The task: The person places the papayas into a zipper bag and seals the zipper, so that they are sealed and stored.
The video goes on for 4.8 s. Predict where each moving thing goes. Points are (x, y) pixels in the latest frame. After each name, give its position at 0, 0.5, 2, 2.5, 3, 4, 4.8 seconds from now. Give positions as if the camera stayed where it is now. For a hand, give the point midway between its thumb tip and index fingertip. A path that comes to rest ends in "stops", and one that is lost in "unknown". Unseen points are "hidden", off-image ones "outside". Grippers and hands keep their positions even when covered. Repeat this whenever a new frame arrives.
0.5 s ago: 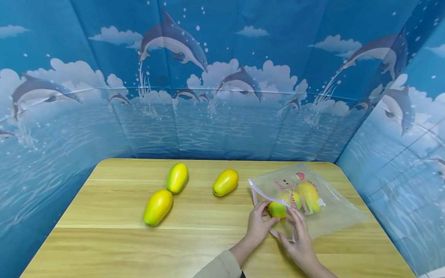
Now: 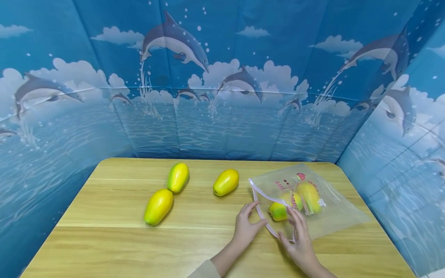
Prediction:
yellow-green papaya: (159, 207) (159, 207) (159, 207) (158, 205) (158, 204) (204, 201) (245, 206)
left hand: (271, 210) (243, 212) (163, 211) (160, 213) (159, 211) (204, 208) (245, 210)

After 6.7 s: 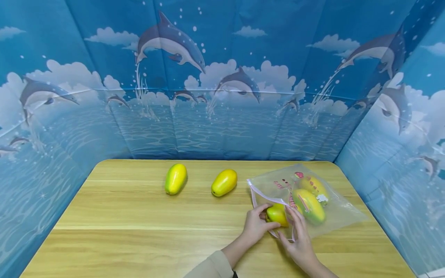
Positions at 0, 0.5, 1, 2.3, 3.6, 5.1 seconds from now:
yellow-green papaya: (176, 178) (176, 178) (176, 178) (176, 178) (175, 179) (213, 185)
left hand: (284, 214) (284, 213) (287, 214) (229, 201) (180, 184) (215, 193)

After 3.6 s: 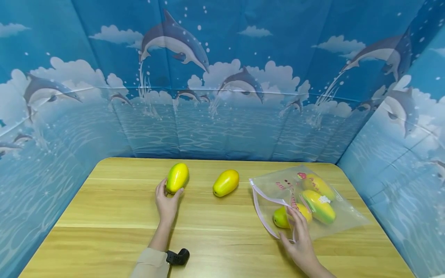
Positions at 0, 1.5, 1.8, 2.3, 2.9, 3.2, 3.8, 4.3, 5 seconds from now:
yellow-green papaya: (177, 178) (215, 185) (239, 201) (254, 207) (263, 202) (267, 200) (274, 198) (277, 197) (278, 198)
left hand: (182, 184) (217, 193) (238, 205) (255, 209) (265, 204) (268, 203) (272, 200) (276, 201) (269, 200)

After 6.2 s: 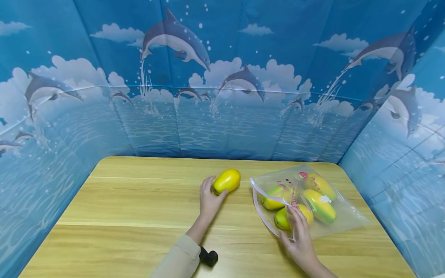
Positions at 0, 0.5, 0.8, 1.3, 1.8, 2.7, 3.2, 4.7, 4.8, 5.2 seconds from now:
yellow papaya: (227, 181) (227, 182) (229, 183) (244, 203) (256, 206) (272, 206) (276, 204) (284, 203) stops
left hand: (229, 184) (229, 186) (230, 187) (242, 205) (256, 209) (272, 205) (275, 205) (281, 205) (281, 204) (277, 200)

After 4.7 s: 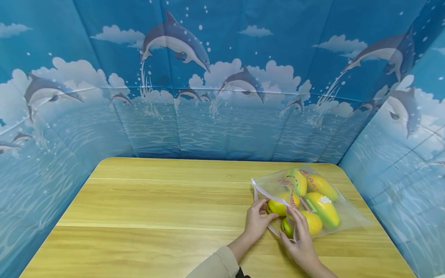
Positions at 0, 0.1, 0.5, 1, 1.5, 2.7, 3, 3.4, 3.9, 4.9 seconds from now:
left hand: (281, 206) (281, 205) (277, 201) (273, 198) (261, 185) stops
right hand: (290, 220) (290, 220) (291, 220) (290, 220) (290, 221) (290, 204) (283, 183) (269, 173) (262, 176) (260, 180)

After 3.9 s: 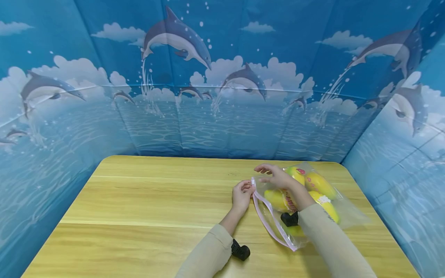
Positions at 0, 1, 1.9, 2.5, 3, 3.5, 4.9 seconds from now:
left hand: (262, 185) (262, 185) (262, 183) (263, 186) (267, 196) (272, 206) (281, 242)
right hand: (263, 175) (262, 179) (262, 179) (262, 174) (264, 171) (267, 169) (271, 163)

